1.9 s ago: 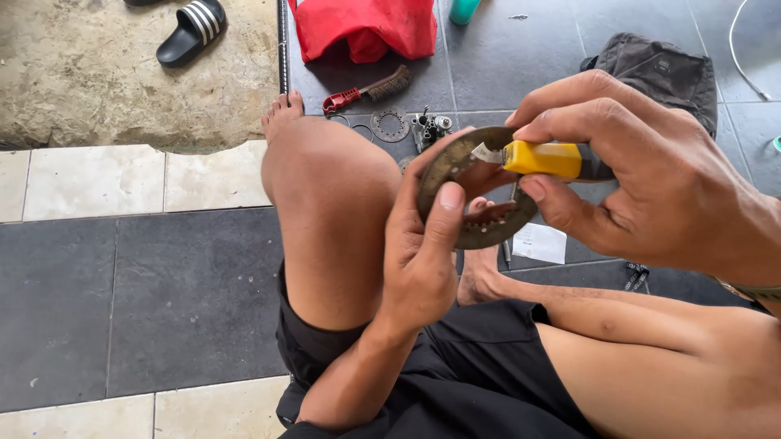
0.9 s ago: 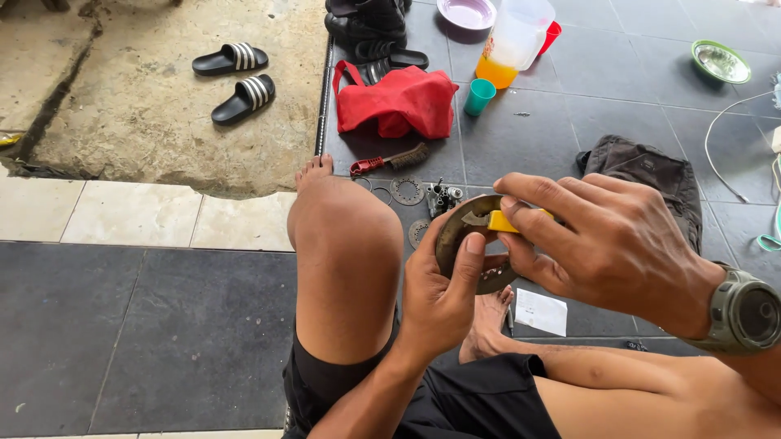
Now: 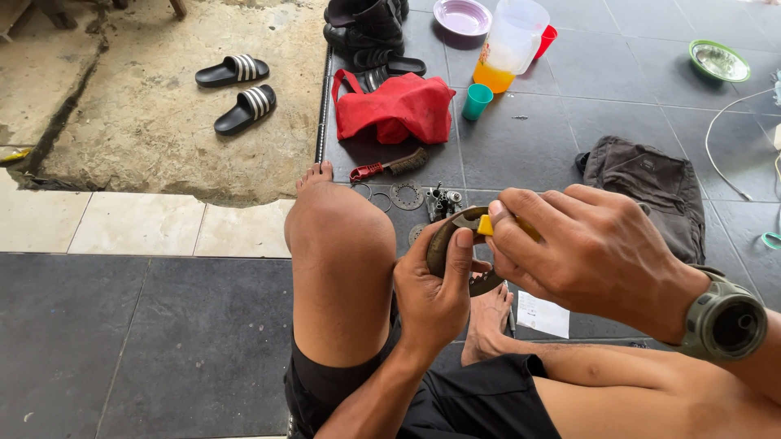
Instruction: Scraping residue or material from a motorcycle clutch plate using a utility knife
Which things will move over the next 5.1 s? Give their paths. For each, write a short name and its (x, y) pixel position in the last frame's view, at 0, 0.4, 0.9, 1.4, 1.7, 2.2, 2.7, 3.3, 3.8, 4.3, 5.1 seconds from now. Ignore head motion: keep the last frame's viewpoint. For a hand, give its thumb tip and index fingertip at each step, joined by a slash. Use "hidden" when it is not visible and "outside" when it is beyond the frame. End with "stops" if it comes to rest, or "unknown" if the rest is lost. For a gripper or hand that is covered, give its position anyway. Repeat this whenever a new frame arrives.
yellow utility knife: (500, 227) (491, 224) (486, 223) (489, 224) (490, 223) (493, 224) (490, 222) (486, 221) (487, 220) (488, 221) (493, 223)
left hand: (468, 235)/(471, 222) (464, 230)/(467, 216) (459, 228)/(466, 211) (464, 228)/(472, 211) (466, 227)/(472, 213) (467, 227)/(471, 207) (466, 227)/(470, 203) (461, 225)/(464, 202) (463, 224)/(466, 205) stops
right hand: (492, 232)/(505, 222) (482, 227)/(500, 226) (473, 235)/(490, 217) (487, 223)/(498, 220) (488, 224)/(499, 220) (493, 226)/(509, 229) (479, 234)/(502, 224) (485, 220)/(492, 215) (497, 211)/(495, 216) (487, 219)/(493, 214) (490, 226)/(499, 215)

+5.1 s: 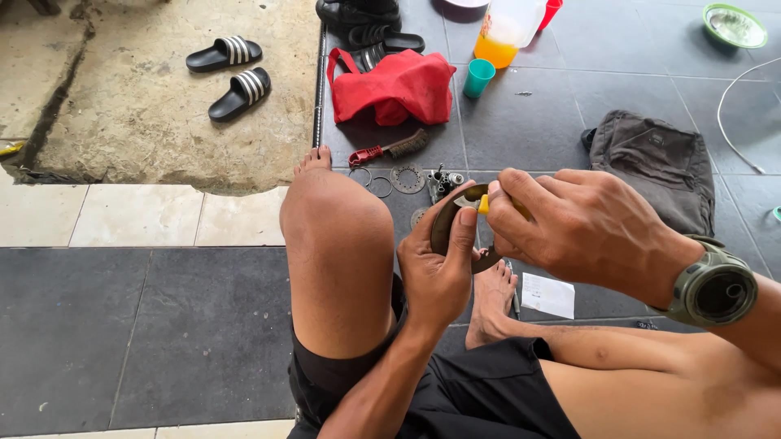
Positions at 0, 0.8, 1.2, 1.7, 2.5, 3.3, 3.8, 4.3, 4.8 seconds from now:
yellow utility knife: (495, 206) (504, 209) stops
left hand: (470, 211)/(472, 187) (476, 216)/(477, 187) (477, 217)/(479, 193) (481, 219)/(485, 194) (481, 218)/(483, 195) (482, 218)/(489, 194) (482, 218)/(483, 191) stops
right hand: (492, 210)/(501, 197) (504, 213)/(510, 202) (507, 214)/(511, 202) (514, 210)/(525, 214) (512, 210)/(522, 209) (510, 209)/(519, 207) (510, 210)/(520, 207) (509, 210)/(518, 207) (507, 214)/(523, 213)

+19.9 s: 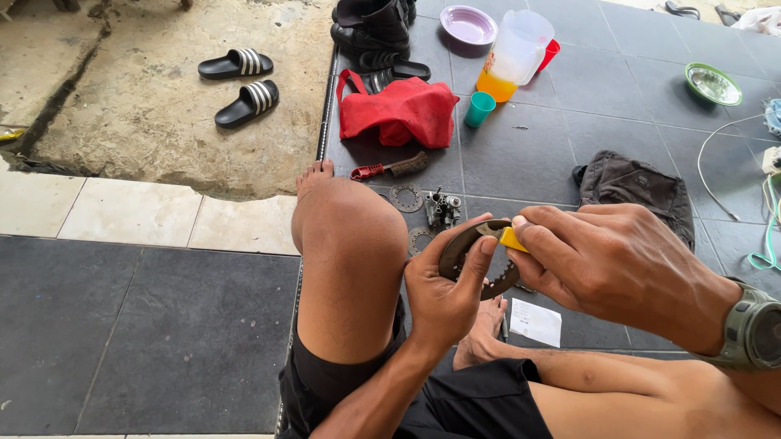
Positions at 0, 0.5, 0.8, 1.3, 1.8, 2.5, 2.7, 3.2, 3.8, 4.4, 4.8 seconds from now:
toothed ring-shaped clutch plate: (482, 260) (481, 259) (483, 258) (502, 250) (518, 248) (523, 253) (519, 247) (517, 242) stops
yellow utility knife: (520, 243) (519, 241) (518, 241) (534, 229) (546, 228) (545, 229) (542, 234) stops
left hand: (492, 242)/(487, 219) (490, 243)/(486, 217) (486, 242)/(486, 215) (490, 252)/(498, 207) (507, 255)/(505, 213) (511, 261)/(512, 217) (505, 256)/(510, 215) stops
right hand: (520, 243)/(535, 244) (519, 246)/(534, 242) (516, 245)/(534, 242) (523, 240)/(537, 220) (538, 236)/(551, 224) (539, 233)/(552, 226) (538, 239)/(551, 230) (537, 235)/(555, 233) (534, 235)/(551, 227) (533, 232)/(552, 232) (531, 236)/(553, 237)

